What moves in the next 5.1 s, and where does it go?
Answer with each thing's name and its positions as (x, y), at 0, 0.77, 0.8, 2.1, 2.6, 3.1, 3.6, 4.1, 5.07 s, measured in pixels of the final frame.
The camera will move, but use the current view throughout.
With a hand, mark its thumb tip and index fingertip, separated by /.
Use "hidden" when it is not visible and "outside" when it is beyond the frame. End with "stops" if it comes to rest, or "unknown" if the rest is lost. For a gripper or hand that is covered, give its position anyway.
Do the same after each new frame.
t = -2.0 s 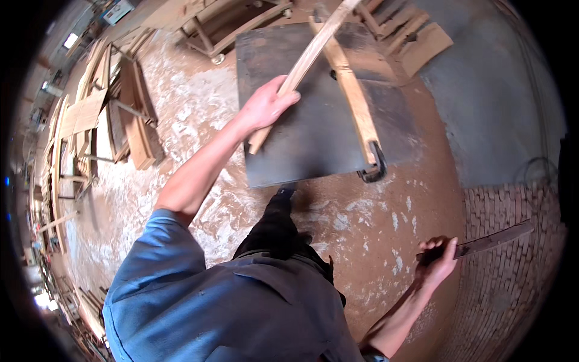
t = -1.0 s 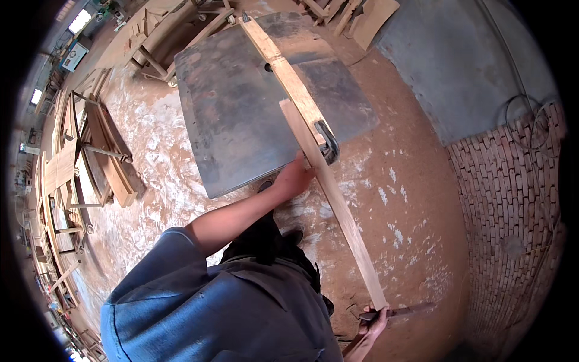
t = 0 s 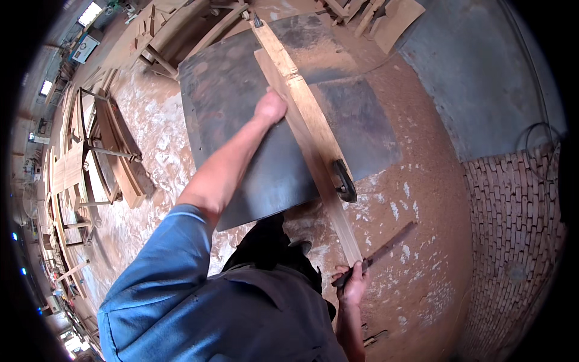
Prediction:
long curved wooden slat: (306, 145) (303, 130) (303, 130) (265, 60) (248, 31) (232, 93) (269, 120) (277, 127) (131, 170)
dark flat push stick: (378, 253) (345, 257) (345, 258) (302, 142) (276, 98) (279, 135) (316, 195) (303, 222) (241, 162)
left hand: (281, 94)/(271, 94) (312, 146)/(286, 127) (311, 146)/(286, 126) (269, 62)/(255, 58) (270, 52)/(253, 48) (241, 148)/(254, 137) (188, 133)/(193, 136) (210, 99)/(210, 105) (148, 178)/(149, 176)
right hand: (359, 260)/(358, 262) (347, 298)/(350, 284) (346, 297)/(350, 284) (308, 178)/(315, 172) (285, 123)/(291, 118) (267, 186)/(272, 188) (302, 241)/(305, 235) (270, 261)/(288, 260) (257, 193)/(270, 189)

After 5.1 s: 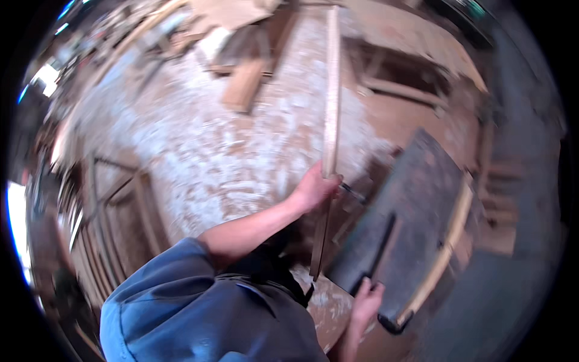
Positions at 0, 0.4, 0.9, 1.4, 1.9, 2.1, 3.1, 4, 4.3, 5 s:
long curved wooden slat: (330, 145) (146, 154) (79, 219) (82, 233) (86, 232) (87, 233) (77, 218) (69, 204) (75, 207) (74, 208)
pale long wooden slat: hidden (77, 228) (77, 228) (77, 228) (77, 228) (77, 228) (74, 216) (67, 203) (72, 206) (72, 207)
left hand: (339, 179)/(336, 174) (160, 192)/(152, 183) (88, 220)/(88, 225) (76, 230)/(80, 233) (79, 231)/(83, 238) (80, 230)/(86, 237) (73, 219)/(75, 216) (66, 205)/(70, 208) (69, 209)/(77, 208) (68, 214)/(77, 207)
right hand: (367, 280)/(371, 284) (370, 273)/(384, 272) (230, 194)/(238, 187) (164, 145)/(169, 143) (86, 159)/(87, 158) (77, 157)/(78, 155) (74, 173)/(80, 171) (67, 179)/(71, 179) (70, 179)/(76, 184) (71, 182)/(77, 187)

